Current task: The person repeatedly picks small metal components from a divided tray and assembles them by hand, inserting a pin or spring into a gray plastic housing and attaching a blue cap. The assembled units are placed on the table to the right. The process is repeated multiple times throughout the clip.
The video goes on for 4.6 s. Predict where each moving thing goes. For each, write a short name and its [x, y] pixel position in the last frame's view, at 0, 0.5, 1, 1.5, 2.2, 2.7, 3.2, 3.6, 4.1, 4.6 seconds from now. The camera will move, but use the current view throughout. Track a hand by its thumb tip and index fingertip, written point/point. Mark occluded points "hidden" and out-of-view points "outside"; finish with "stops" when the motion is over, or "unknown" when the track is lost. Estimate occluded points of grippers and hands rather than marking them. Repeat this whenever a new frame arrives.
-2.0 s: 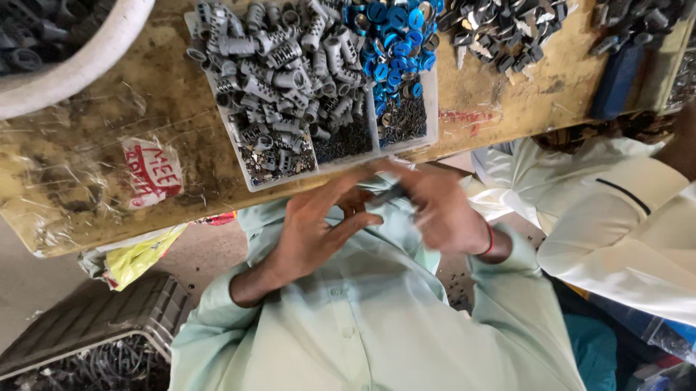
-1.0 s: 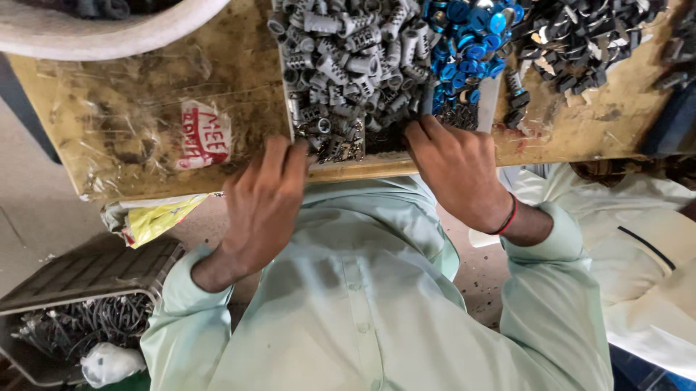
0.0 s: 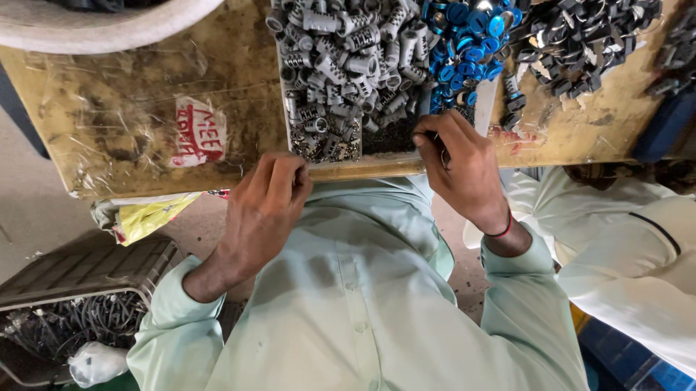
tiny metal plate with spring: hidden hidden hidden hidden [402, 188] [406, 186] [399, 200] [388, 184] [398, 187] [402, 174]
left hand: [306, 174]/[299, 162] [288, 172]/[297, 151] [293, 168]/[299, 149] [304, 173]/[303, 167] [389, 198]/[397, 180] [387, 198]/[401, 178] [393, 202]/[394, 198] [385, 188]/[385, 179] [393, 191]/[395, 183] [394, 174]/[398, 174]
right hand: [421, 137]/[423, 128] [429, 157]/[427, 153] [452, 155]/[453, 150] [436, 155]/[438, 150] [410, 189]/[415, 180] [404, 191]/[414, 178] [413, 193]/[413, 175] [452, 138]/[466, 136] [462, 135]/[469, 130] [409, 186]/[418, 176]

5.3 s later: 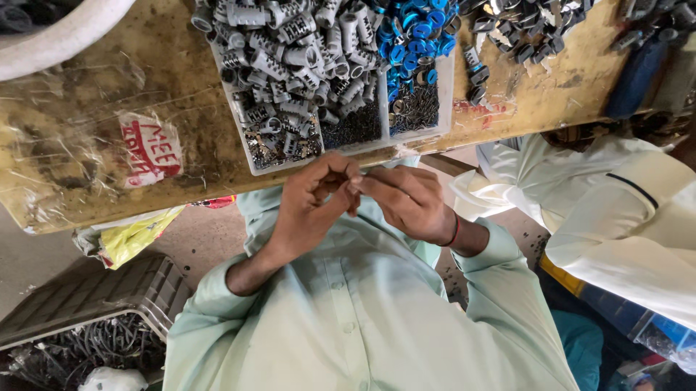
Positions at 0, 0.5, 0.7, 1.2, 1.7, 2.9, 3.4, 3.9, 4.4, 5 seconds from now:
gray slotted housing: hidden hidden hidden [363, 176] [362, 176] [362, 179] [367, 188] [367, 202] [370, 192] [373, 180]
blue round cap: hidden hidden hidden hidden hidden hidden hidden hidden [423, 120] [382, 177]
tiny metal plate with spring: [355, 181] [351, 189] [357, 194] [351, 200] [353, 183] hidden hidden hidden hidden hidden
left hand: [354, 184]/[356, 181] [348, 194]/[349, 190] [353, 197]/[353, 192] [344, 195]/[346, 192] [348, 187]/[340, 186] [350, 181]/[343, 183] [366, 199]/[357, 175] [357, 205]/[370, 195] [361, 201]/[369, 192] [363, 200]/[367, 187]
right hand: [370, 188]/[363, 177] [367, 137]/[370, 122] [360, 119]/[371, 101] [365, 190]/[356, 167] [383, 177]/[357, 174] [379, 177]/[370, 170] [367, 189]/[371, 171] [414, 110]/[420, 99] [425, 133]/[422, 115] [390, 180]/[398, 171]

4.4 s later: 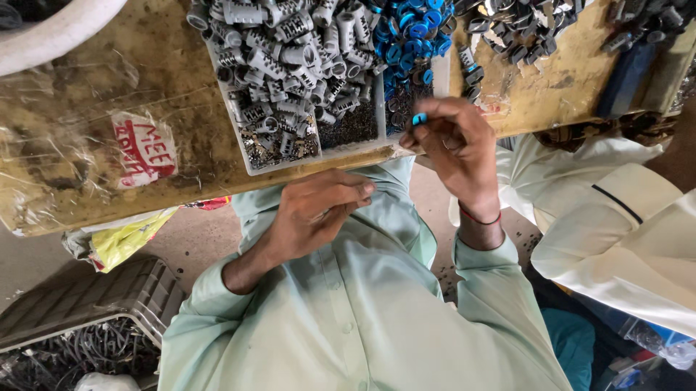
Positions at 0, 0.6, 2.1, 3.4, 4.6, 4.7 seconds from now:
gray lock cylinder with blue cap: [467, 56] [467, 56] [367, 134] hidden hidden hidden
black-headed keys on a ring: [473, 83] [473, 83] [393, 165] hidden hidden hidden
blue round cap: [419, 119] [378, 176] [374, 189] hidden hidden hidden
left hand: [358, 201]/[366, 192] [360, 199]/[364, 186] [370, 197]/[365, 172] [259, 152]/[250, 140] [296, 164]/[296, 145] [302, 156]/[302, 145]
right hand: [421, 132]/[418, 115] [386, 180]/[394, 171] [394, 186]/[435, 174] [363, 138]/[366, 126] [367, 133]/[367, 129] [369, 133]/[370, 132]

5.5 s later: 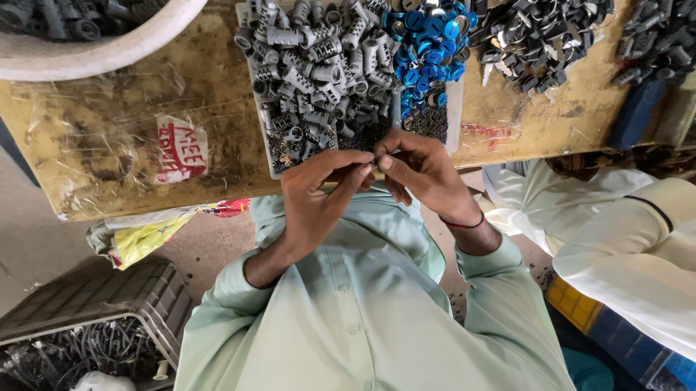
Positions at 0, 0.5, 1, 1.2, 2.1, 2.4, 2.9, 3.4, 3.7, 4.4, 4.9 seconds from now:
tiny metal plate with spring: [373, 163] [370, 165] [369, 175] [368, 187] [372, 179] [379, 175] [408, 176] [388, 170] [394, 172] [394, 182] [380, 183]
left hand: [364, 167]/[366, 156] [360, 171]/[364, 162] [362, 182]/[362, 171] [364, 191]/[363, 183] [365, 183]/[367, 173] [371, 177]/[377, 170] [398, 175]/[403, 168] [380, 172]/[384, 166] [388, 174]/[391, 171] [385, 182]/[387, 176] [370, 185]/[373, 177]
right hand: [385, 159]/[381, 163] [384, 162]/[381, 157] [378, 178]/[384, 157] [377, 183]/[377, 164] [424, 152]/[428, 143] [389, 181]/[395, 173] [420, 179]/[425, 170] [456, 135]/[455, 133] [402, 180]/[407, 171] [404, 182]/[411, 172] [389, 185]/[396, 177]

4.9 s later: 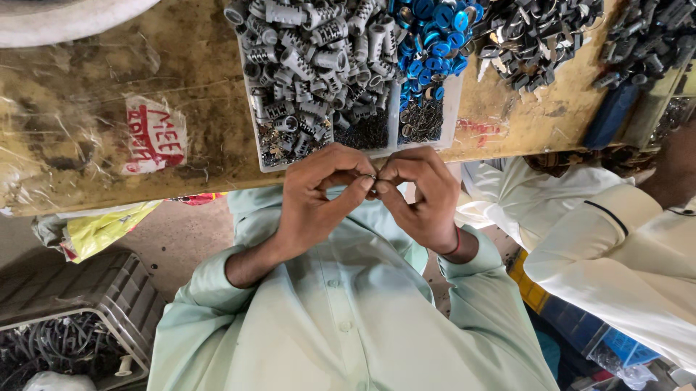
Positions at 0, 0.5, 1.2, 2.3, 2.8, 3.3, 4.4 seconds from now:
tiny metal plate with spring: [374, 179] [352, 218] [343, 219] hidden hidden hidden hidden
left hand: [365, 181]/[369, 173] [343, 215]/[344, 212] [336, 217]/[338, 211] [350, 196]/[338, 198] [354, 203]/[354, 190] [364, 209]/[366, 202] [362, 197]/[372, 180]
right hand: [381, 181]/[390, 173] [355, 211]/[361, 194] [358, 199]/[355, 175] [376, 193]/[365, 190] [379, 186]/[384, 173] [433, 132]/[433, 125] [377, 190]/[385, 172]

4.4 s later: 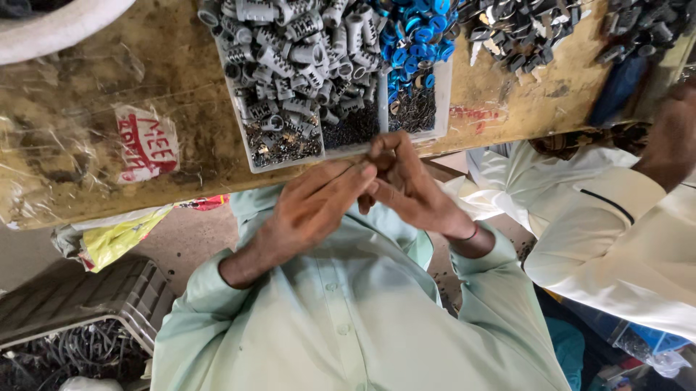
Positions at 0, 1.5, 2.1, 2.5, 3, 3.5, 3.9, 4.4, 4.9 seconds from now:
gray slotted housing: hidden [366, 183] [405, 139] [434, 107] [474, 61] stops
blue round cap: hidden [376, 184] [380, 188] [383, 191] [474, 73] stops
black-headed keys on a ring: hidden [391, 179] [392, 183] [393, 187] [477, 89] stops
left hand: [357, 191]/[364, 173] [367, 194]/[374, 173] [372, 209]/[382, 179] [376, 205]/[382, 170] [282, 164]/[281, 151] [285, 164]/[281, 157] [289, 165]/[284, 147] [356, 160]/[358, 144] [356, 169]/[353, 155]
right hand: [372, 183]/[379, 164] [400, 183]/[395, 165] [397, 194]/[395, 154] [407, 193]/[404, 153] [436, 121]/[432, 107] [377, 131]/[375, 124] [379, 127]/[381, 128] [381, 147]/[370, 153] [372, 156]/[376, 137]

